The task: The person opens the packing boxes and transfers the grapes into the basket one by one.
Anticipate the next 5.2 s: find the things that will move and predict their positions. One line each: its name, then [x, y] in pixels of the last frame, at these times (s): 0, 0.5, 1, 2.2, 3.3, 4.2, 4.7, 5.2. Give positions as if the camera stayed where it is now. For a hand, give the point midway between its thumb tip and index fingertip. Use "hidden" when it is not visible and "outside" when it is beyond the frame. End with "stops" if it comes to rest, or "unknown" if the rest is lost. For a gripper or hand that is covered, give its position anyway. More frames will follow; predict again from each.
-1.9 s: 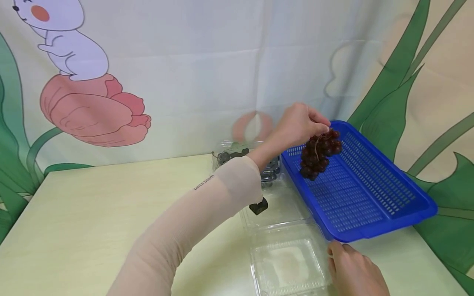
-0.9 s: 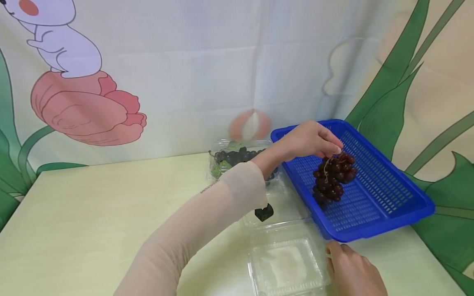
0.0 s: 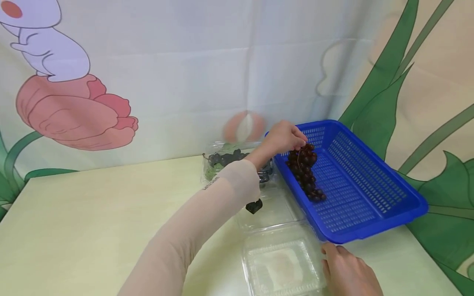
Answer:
left hand: [293, 144] [287, 147] [287, 150] [253, 143] [204, 149] [200, 168] [202, 171] [202, 171]

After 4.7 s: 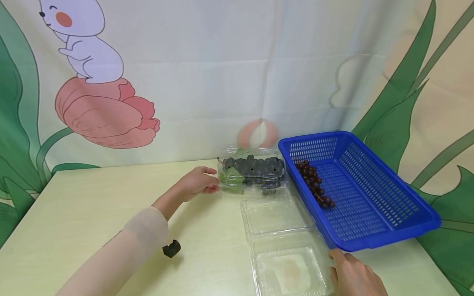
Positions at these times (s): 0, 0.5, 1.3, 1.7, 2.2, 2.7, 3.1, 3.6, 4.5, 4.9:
clear plastic clamshell box of black grapes: [252, 171] [251, 171] [238, 172] [228, 172] [216, 174] [202, 177] [193, 183] [187, 187] [178, 199] [177, 202]
left hand: [216, 173] [216, 174] [202, 175] [194, 176] [182, 177] [169, 182] [158, 188] [153, 194] [142, 207] [141, 210]

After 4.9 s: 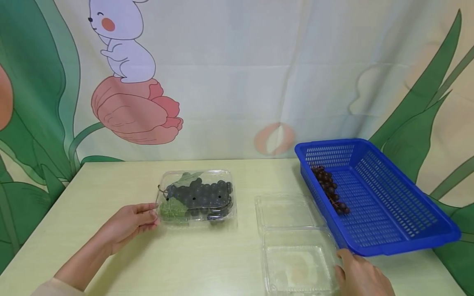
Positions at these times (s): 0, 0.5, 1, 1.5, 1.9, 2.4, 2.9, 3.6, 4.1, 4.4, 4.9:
clear plastic clamshell box of black grapes: [196, 197] [195, 200] [195, 205] [195, 211] [194, 214] [194, 218] [190, 224] [185, 230] [181, 233] stops
left hand: [161, 203] [160, 206] [157, 211] [155, 217] [153, 221] [151, 226] [149, 232] [143, 236] [139, 240] stops
right hand: [321, 251] [314, 249] [280, 235] [254, 224] [238, 223] [228, 223] [225, 233] [221, 242] [218, 247] stops

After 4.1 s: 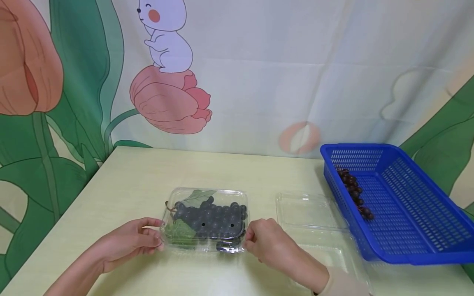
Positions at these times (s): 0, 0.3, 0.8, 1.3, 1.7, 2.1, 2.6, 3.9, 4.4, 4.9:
right hand: [240, 237] [240, 236] [240, 237] [239, 237] [239, 233] [219, 232] [198, 228] [159, 233] stops

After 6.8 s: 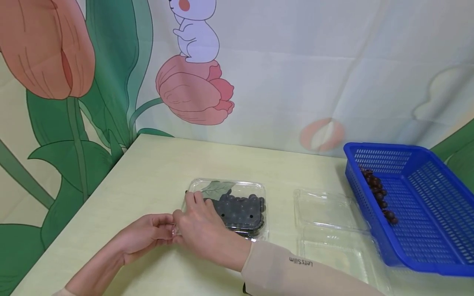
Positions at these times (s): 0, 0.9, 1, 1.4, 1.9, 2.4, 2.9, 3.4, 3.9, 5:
clear plastic clamshell box of black grapes: [224, 211] [226, 205] [226, 204] stops
right hand: [179, 220] [185, 221] [186, 221] [189, 218] [188, 218] [185, 214] [200, 198] [220, 196] [230, 199] [251, 195]

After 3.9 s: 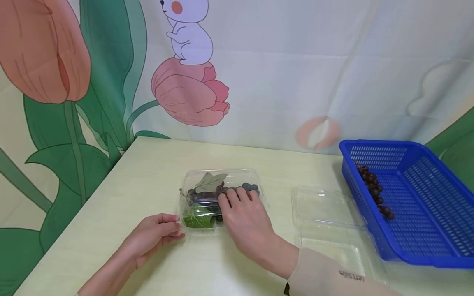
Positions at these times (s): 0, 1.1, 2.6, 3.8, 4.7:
right hand: [226, 198] [248, 193] [249, 185] [247, 165] [247, 152]

